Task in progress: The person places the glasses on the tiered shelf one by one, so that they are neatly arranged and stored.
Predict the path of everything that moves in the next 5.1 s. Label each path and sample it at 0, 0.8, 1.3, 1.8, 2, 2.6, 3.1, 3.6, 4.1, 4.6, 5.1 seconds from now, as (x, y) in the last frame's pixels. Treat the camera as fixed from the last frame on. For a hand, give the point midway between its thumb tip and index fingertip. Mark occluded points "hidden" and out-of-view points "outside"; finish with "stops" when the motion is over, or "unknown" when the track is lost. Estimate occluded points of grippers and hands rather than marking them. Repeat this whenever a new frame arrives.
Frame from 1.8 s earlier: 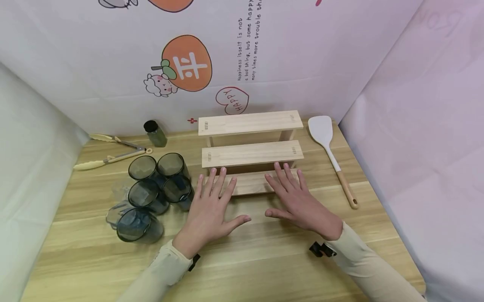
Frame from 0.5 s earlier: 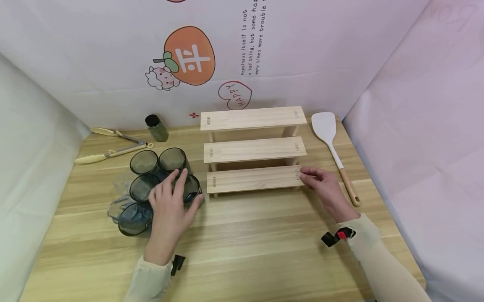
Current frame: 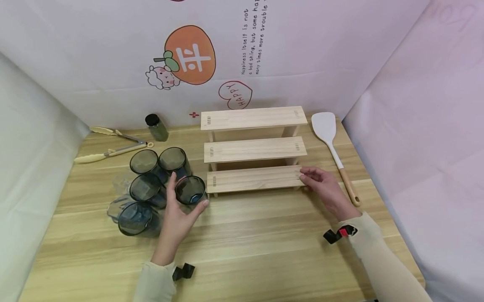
tall smoky blue glass: (192, 192) (191, 192) (191, 192) (191, 193) (192, 192) (232, 148) (285, 102) (297, 96) stops
left hand: (196, 187) (201, 189) (200, 186) (202, 187) (203, 187) (246, 141) (301, 89) (315, 82) (313, 78) (267, 101) (196, 149)

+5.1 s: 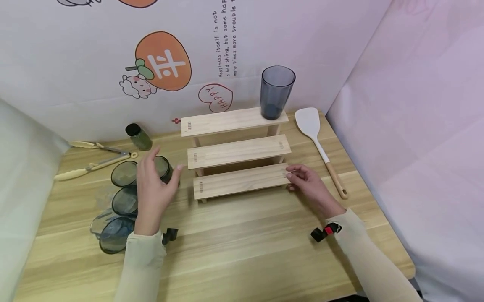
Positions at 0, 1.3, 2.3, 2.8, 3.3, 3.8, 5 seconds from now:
tall smoky blue glass: (162, 169) (172, 175) (172, 177) (164, 172) (177, 139) (217, 103) (237, 97)
left hand: (175, 155) (177, 168) (179, 170) (173, 163) (185, 128) (229, 90) (249, 83)

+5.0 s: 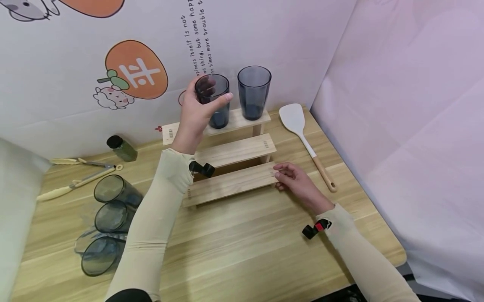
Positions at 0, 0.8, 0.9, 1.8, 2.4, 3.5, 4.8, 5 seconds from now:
tall smoky blue glass: (116, 190) (116, 190) (116, 190) (119, 183) (143, 182) (149, 182) (144, 171) (137, 158)
left hand: (224, 85) (167, 124) (153, 135) (129, 171) (152, 171) (152, 174) (146, 160) (141, 145)

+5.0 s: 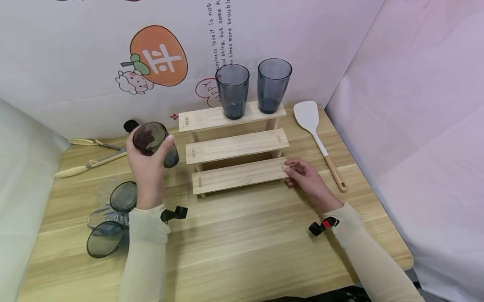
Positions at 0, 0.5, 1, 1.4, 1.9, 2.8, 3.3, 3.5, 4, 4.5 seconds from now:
tall smoky blue glass: (156, 143) (162, 111) (178, 98) (186, 95) (191, 98) stops
smoky blue glass: (124, 197) (124, 197) (124, 197) (124, 197) (124, 197) (124, 197) (124, 197) (137, 197) (151, 194) (159, 189)
left hand: (161, 131) (167, 95) (186, 83) (194, 80) (199, 83) (186, 99) (165, 174) (148, 189) (161, 187) (161, 185)

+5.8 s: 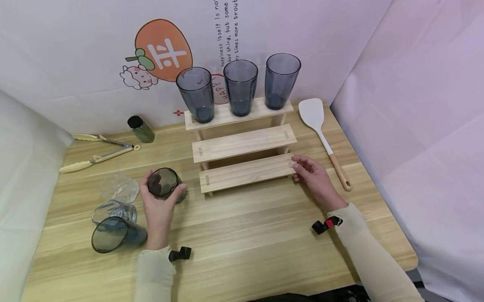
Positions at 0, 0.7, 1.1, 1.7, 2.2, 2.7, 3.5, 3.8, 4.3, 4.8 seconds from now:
smoky blue glass: (166, 185) (168, 184) (171, 169) (253, 125) (278, 116) (283, 117) stops
left hand: (172, 177) (175, 174) (183, 160) (266, 113) (292, 104) (297, 104) (294, 107) (294, 107) (270, 143) (155, 201)

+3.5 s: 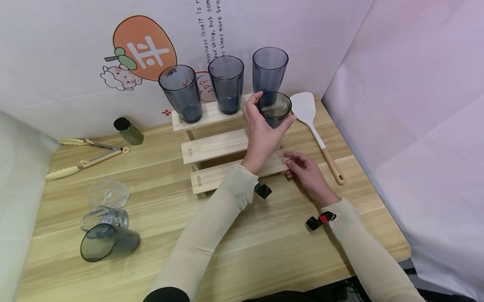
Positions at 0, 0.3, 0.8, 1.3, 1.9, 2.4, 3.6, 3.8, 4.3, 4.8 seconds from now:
smoky blue glass: (109, 242) (109, 242) (109, 242) (109, 242) (109, 239) (123, 230) (133, 224) (136, 221) (151, 173) (185, 135)
left hand: (283, 103) (283, 103) (258, 142) (141, 206) (111, 225) (126, 221) (140, 218) (143, 214) (162, 164) (193, 122)

